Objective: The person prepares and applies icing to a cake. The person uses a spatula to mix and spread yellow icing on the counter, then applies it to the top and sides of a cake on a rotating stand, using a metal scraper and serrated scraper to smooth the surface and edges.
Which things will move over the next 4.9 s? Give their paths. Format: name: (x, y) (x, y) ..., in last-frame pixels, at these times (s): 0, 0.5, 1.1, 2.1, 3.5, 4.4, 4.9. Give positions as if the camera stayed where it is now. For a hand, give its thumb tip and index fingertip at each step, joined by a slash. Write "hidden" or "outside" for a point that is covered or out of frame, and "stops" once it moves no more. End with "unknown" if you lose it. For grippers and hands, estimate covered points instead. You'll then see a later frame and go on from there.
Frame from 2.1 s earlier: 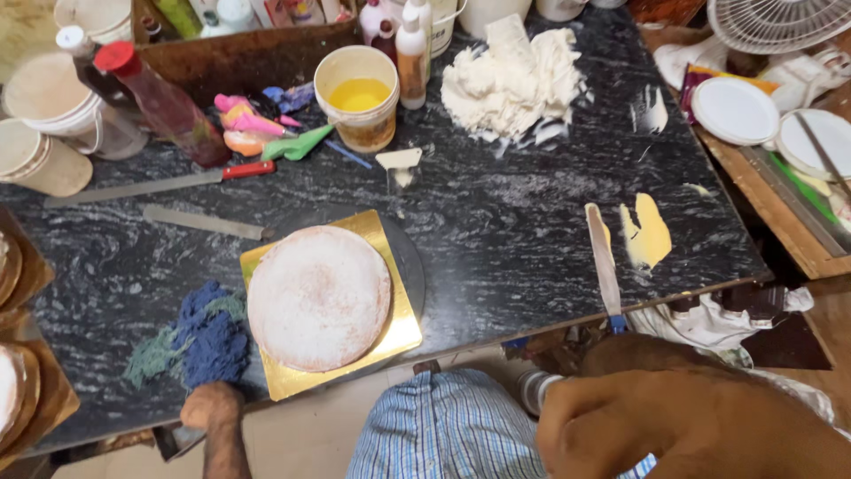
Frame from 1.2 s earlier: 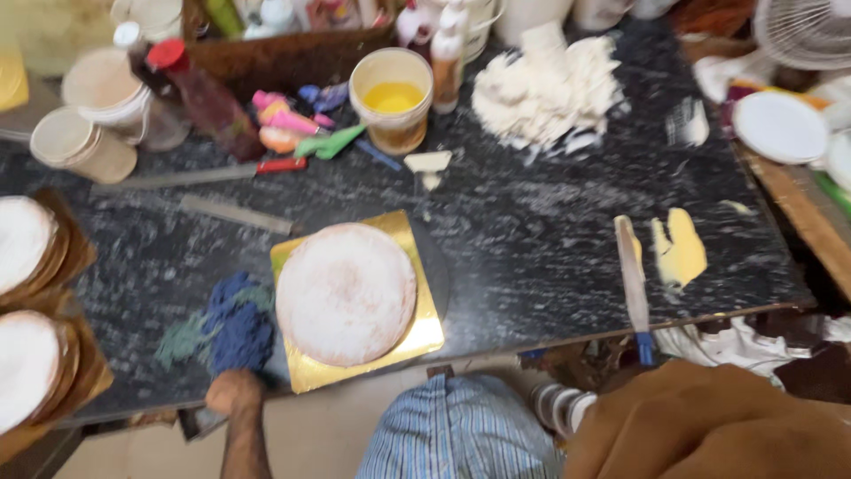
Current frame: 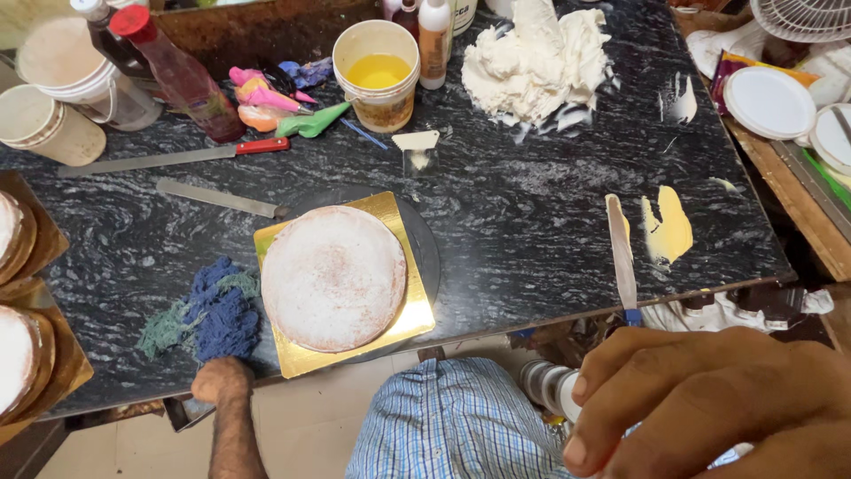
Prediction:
blue-handled icing spatula: (624, 266) (624, 266) (624, 266) (624, 266) (624, 266) (583, 224) (587, 95)
left hand: (233, 371)/(228, 371) (239, 374)/(230, 372) (255, 365)/(244, 357) (289, 248)/(288, 236) (507, 332)/(512, 314) (400, 350)/(391, 329) (403, 360)/(394, 332)
right hand: outside outside outside (642, 404)/(599, 367) (848, 423)/outside (580, 262)/(588, 240) (584, 145)/(579, 119)

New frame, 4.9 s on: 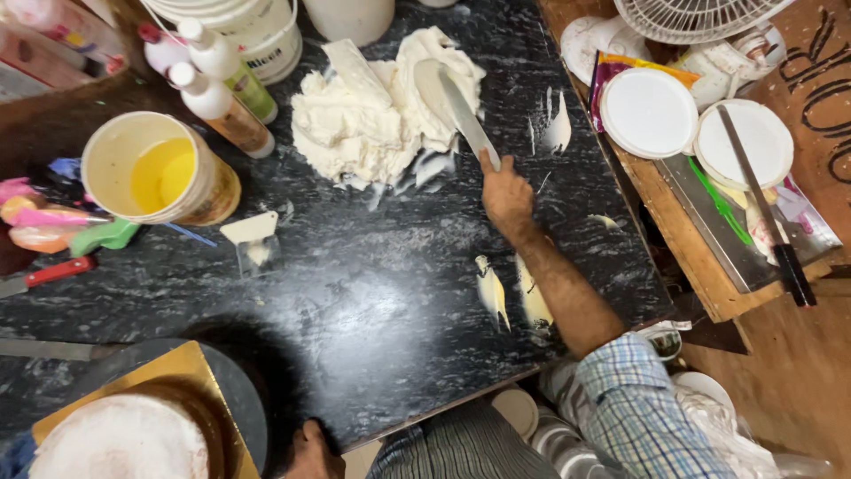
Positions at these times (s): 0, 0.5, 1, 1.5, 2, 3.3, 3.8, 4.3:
blue-handled icing spatula: (479, 140) (517, 127) (528, 198) (470, 366) (458, 308) (211, 227) (556, 374) (553, 376)
orange food colouring bottle with white cap: (226, 114) (226, 114) (226, 114) (226, 114) (226, 114) (226, 114) (260, 186) (290, 250)
left hand: (323, 451)/(310, 420) (333, 441)/(317, 422) (320, 439)/(311, 421) (350, 450)/(324, 427) (386, 457)/(360, 438) unknown
right hand: (492, 181)/(483, 151) (516, 159)/(513, 137) (545, 248)/(548, 216) (484, 401)/(477, 362) (503, 341)/(497, 301) (295, 244)/(296, 213) (597, 437)/(610, 424) (553, 386)/(565, 361)

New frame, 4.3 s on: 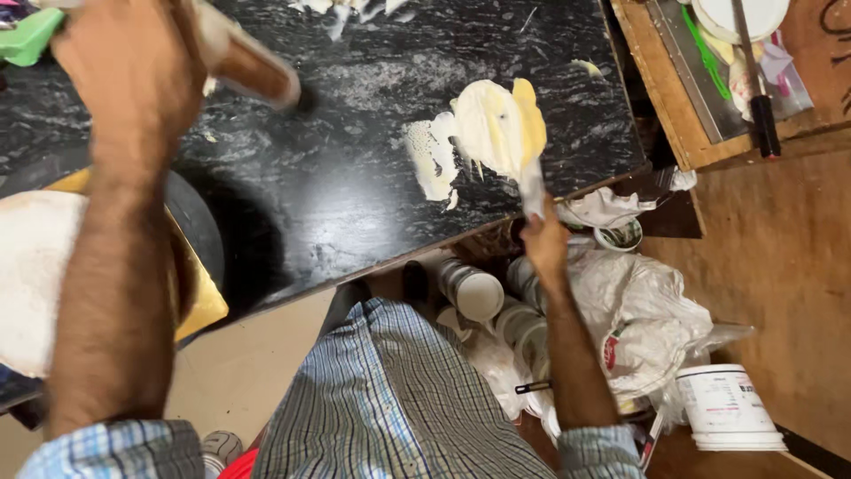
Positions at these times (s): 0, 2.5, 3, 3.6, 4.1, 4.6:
blue-handled icing spatula: (532, 193) (491, 166) (523, 158) (450, 204) (539, 150) (430, 190)
orange food colouring bottle with white cap: (239, 60) (356, 89) (287, 50) (267, 12) stops
left hand: (203, 33)/(177, 23) (413, 95)/(422, 85) (286, 18)/outside (326, 104)/(257, 64) (345, 259)/(304, 244) (307, 279)/(286, 261)
right hand: (530, 213)/(543, 189) (489, 206)/(490, 172) (522, 200)/(525, 177) (477, 228)/(461, 205) (539, 190)/(538, 178) (452, 204)/(451, 185)

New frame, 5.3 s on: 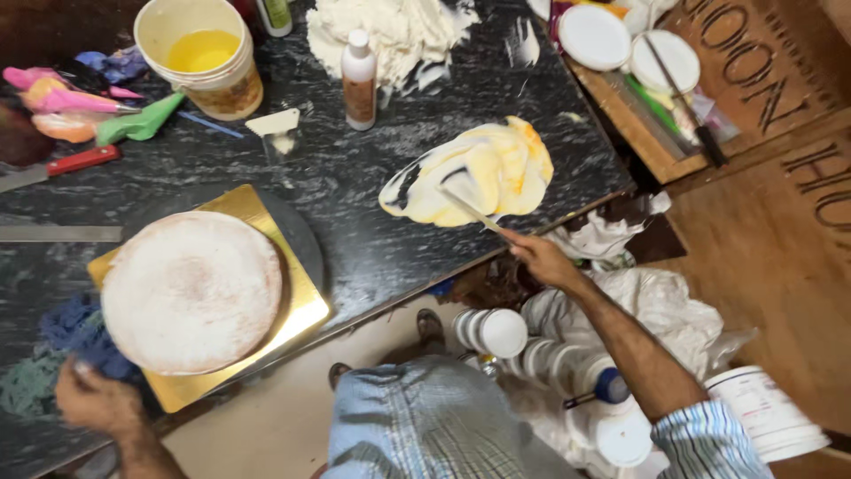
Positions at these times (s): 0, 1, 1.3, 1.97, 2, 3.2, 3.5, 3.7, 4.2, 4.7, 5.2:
blue-handled icing spatula: (492, 225) (522, 181) (492, 214) (563, 185) (567, 184) (589, 169) (505, 183) (515, 182) (456, 223) (540, 163) (473, 209)
blue and green rag: (64, 353) (99, 344) stops
left hand: (92, 347)/(74, 341) (328, 332)/(298, 328) (365, 337)/(328, 337) (341, 333)/(319, 318) (343, 336)/(320, 321) (326, 311)/(317, 304) (324, 311)/(319, 308) (332, 310)/(324, 305) (335, 304)/(330, 303) (327, 307)/(322, 307) (333, 311)/(328, 310)
right hand: (512, 251)/(505, 228) (527, 202)/(524, 178) (507, 246)/(497, 219) (576, 222)/(569, 197) (586, 218)/(580, 192) (596, 197)/(594, 175) (527, 209)/(526, 187) (548, 230)/(522, 203) (460, 254)/(453, 228) (556, 203)/(554, 181) (500, 232)/(497, 230)

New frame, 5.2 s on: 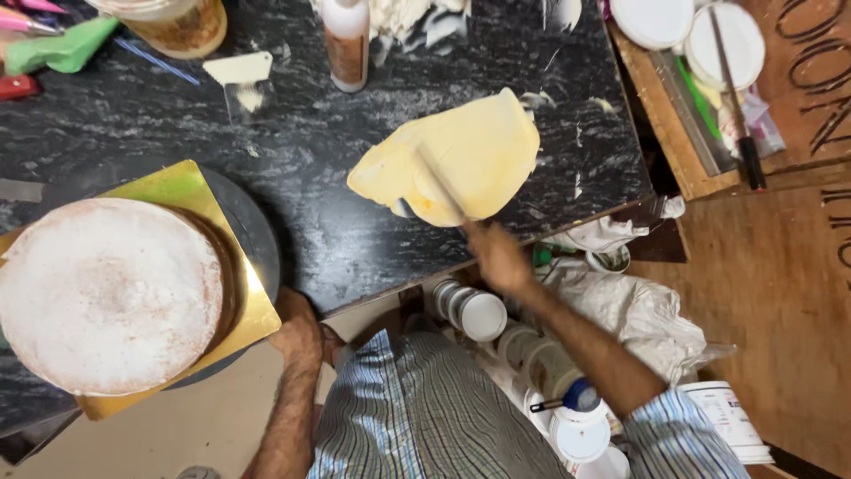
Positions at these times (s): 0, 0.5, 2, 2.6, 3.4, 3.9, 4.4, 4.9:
blue-handled icing spatula: (455, 206) (462, 223) (501, 173) (440, 206) (555, 180) (460, 203) (416, 242) (463, 205)
left hand: (287, 299)/(281, 297) (286, 293)/(279, 288) (286, 292)/(276, 288) (280, 292)/(266, 281) (284, 301)/(265, 279) (290, 297)/(274, 277) (295, 290)/(287, 280) (291, 298)/(284, 290)
right hand: (480, 238)/(478, 234) (486, 260)/(473, 233) (500, 203)/(499, 185) (452, 247)/(443, 222) (554, 218)/(553, 202) (468, 250)/(461, 232) (445, 268)/(443, 263) (477, 237)/(476, 213)

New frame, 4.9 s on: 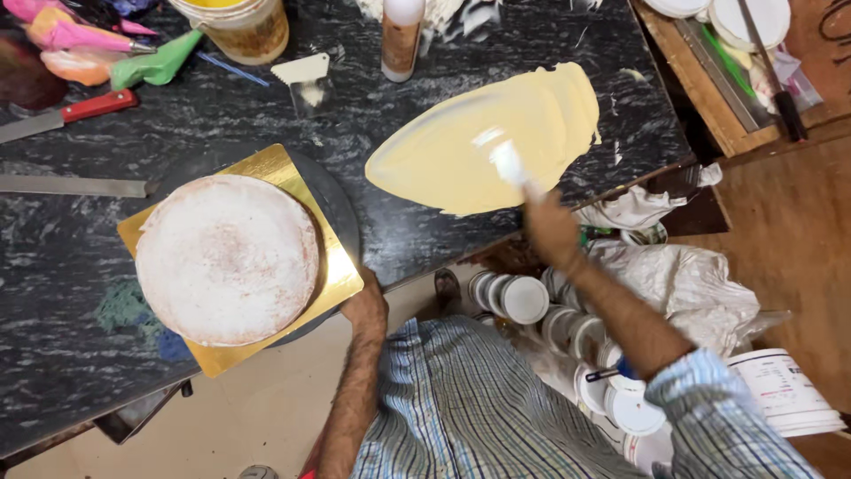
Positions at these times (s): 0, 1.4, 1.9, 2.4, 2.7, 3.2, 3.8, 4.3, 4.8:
blue-handled icing spatula: (521, 182) (514, 180) (659, 134) (525, 173) (479, 218) (506, 165) (536, 160) (510, 222) (541, 169)
left hand: (362, 281)/(356, 274) (381, 299)/(349, 257) (350, 274)/(342, 268) (351, 256)/(349, 255) (359, 274)/(348, 263) (362, 277)/(353, 264) (349, 270)/(340, 265) (353, 275)/(349, 274) (351, 274)/(347, 273)
right hand: (537, 212)/(534, 189) (533, 225)/(522, 186) (652, 168)/(661, 141) (560, 209)/(537, 178) (511, 247)/(485, 220) (515, 202)/(506, 173) (552, 196)/(548, 198) (532, 244)/(521, 227) (561, 217)/(558, 182)

